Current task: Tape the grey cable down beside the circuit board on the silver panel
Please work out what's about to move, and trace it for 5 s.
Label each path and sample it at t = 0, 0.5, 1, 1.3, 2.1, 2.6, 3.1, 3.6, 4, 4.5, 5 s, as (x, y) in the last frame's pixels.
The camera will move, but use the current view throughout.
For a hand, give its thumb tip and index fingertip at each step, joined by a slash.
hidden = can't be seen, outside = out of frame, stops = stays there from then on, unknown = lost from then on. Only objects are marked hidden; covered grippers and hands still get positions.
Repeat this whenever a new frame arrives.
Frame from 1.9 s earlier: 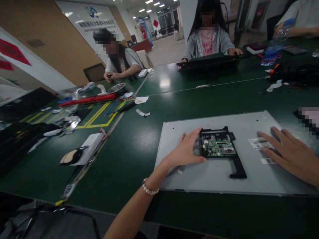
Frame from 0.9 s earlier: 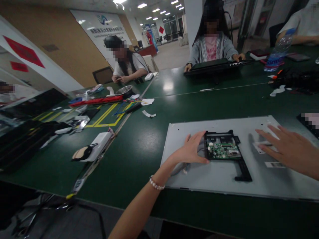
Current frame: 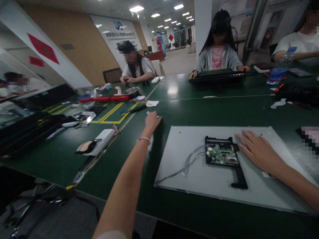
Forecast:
long strip of white tape: (153, 115) (149, 114) (175, 128) (176, 130) (178, 133) (178, 133) (178, 133) (177, 132) (175, 131) (181, 141) (189, 161)
left hand: (130, 120)/(127, 119) (124, 120)/(126, 121) (146, 136)/(148, 136) (157, 140)/(156, 143) (190, 138)/(193, 137) (192, 141)/(190, 143) (194, 141)/(192, 142) (149, 125)/(150, 121) (143, 131)/(144, 124) (149, 132)/(152, 131) (156, 151)/(157, 151)

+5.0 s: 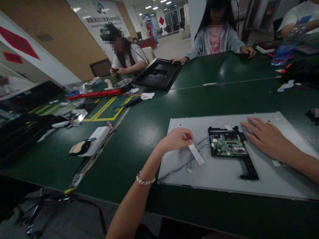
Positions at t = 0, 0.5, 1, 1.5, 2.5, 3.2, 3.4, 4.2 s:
long strip of white tape: (196, 153) (197, 156) (195, 152) (196, 152) (197, 154) (200, 155) stops
left hand: (159, 145)/(160, 145) (160, 148)/(159, 148) (159, 150)/(160, 146) (164, 156)/(163, 152) (163, 151)/(163, 152) (160, 150)/(162, 151) (159, 151)/(161, 151) (157, 150)/(156, 150)
right hand: (214, 139)/(209, 127) (196, 162)/(182, 148) (174, 176)/(165, 167) (175, 177)/(165, 167) (177, 177)/(168, 169) (178, 182)/(171, 174) (179, 183)/(172, 175) (181, 186)/(172, 179)

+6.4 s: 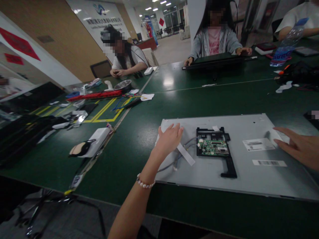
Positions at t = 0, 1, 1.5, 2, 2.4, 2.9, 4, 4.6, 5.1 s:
silver metal panel: (221, 153) (192, 149) (173, 146) (161, 141) (155, 139) (155, 137) (158, 135) stops
green circuit board in black bracket: (213, 144) (181, 142) (163, 140) (146, 135) (146, 135) (146, 131) (149, 119) stops
long strip of white tape: (185, 154) (185, 154) (185, 154) (185, 154) (185, 154) (185, 154) (185, 154) (130, 126) (135, 104)
left hand: (151, 132)/(151, 129) (150, 132)/(145, 125) (153, 133)/(147, 125) (150, 133)/(143, 125) (150, 134)/(145, 126) (133, 131)/(124, 125) (127, 117)/(121, 117) (94, 131)/(93, 127) (97, 115)/(97, 113)
right hand: (243, 146)/(241, 135) (200, 165)/(192, 146) (174, 159)/(170, 144) (156, 154)/(156, 139) (148, 150)/(149, 137) (146, 149)/(146, 136) stops

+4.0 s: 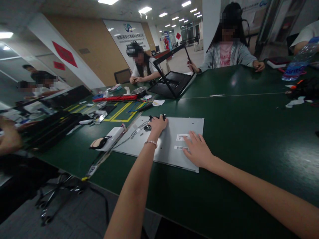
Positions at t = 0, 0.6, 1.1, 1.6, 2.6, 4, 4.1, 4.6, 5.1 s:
silver metal panel: (164, 141) (164, 141) (164, 141) (164, 141) (166, 144) (186, 149) (189, 150) (202, 152) (208, 155)
long strip of white tape: (140, 129) (139, 129) (145, 110) hidden hidden (158, 115) stops
left hand: (137, 121)/(131, 121) (107, 131)/(106, 127) (111, 117)/(111, 115) (124, 116)/(124, 115) (107, 132)/(104, 130) (119, 130)/(116, 134) (120, 131)/(118, 134) (128, 132)/(123, 135) (132, 132)/(127, 135)
right hand: (152, 151)/(153, 139) (152, 151)/(153, 140) (152, 151)/(153, 140) (151, 150)/(153, 139) (160, 155)/(160, 142) (227, 138)/(212, 133) (230, 138)/(216, 132) (232, 143)/(226, 134) (238, 142)/(237, 131)

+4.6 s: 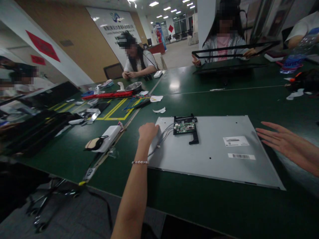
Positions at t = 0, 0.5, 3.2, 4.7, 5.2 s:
silver metal panel: (207, 146) (213, 148) (247, 154) stops
left hand: (128, 129)/(123, 133) (132, 129)/(127, 132) (159, 130)/(161, 130) (158, 131)/(160, 124) (161, 131)/(160, 120)
right hand: (238, 135)/(230, 126) (244, 134)/(241, 123) (231, 147)/(223, 134) (233, 147)/(222, 135) (231, 142)/(226, 132)

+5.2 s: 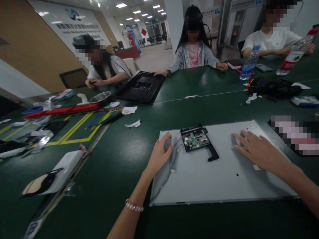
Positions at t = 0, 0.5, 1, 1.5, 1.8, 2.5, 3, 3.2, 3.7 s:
green circuit board in black bracket: (196, 140) (196, 140) (198, 140) (209, 147) (209, 147) (207, 149) stops
left hand: (141, 147)/(139, 136) (144, 149)/(141, 137) (160, 162)/(155, 131) (169, 166)/(167, 136) (170, 167)/(167, 136) (168, 166)/(167, 136) (170, 169)/(168, 139) (169, 170)/(168, 139) (141, 139)/(140, 127)
right hand: (205, 149)/(200, 139) (205, 150)/(201, 138) (191, 148)/(184, 137) (194, 144)/(186, 133) (190, 154)/(184, 136) (187, 159)/(181, 136) (189, 161)/(183, 139) (193, 156)/(186, 138) (194, 150)/(187, 139)

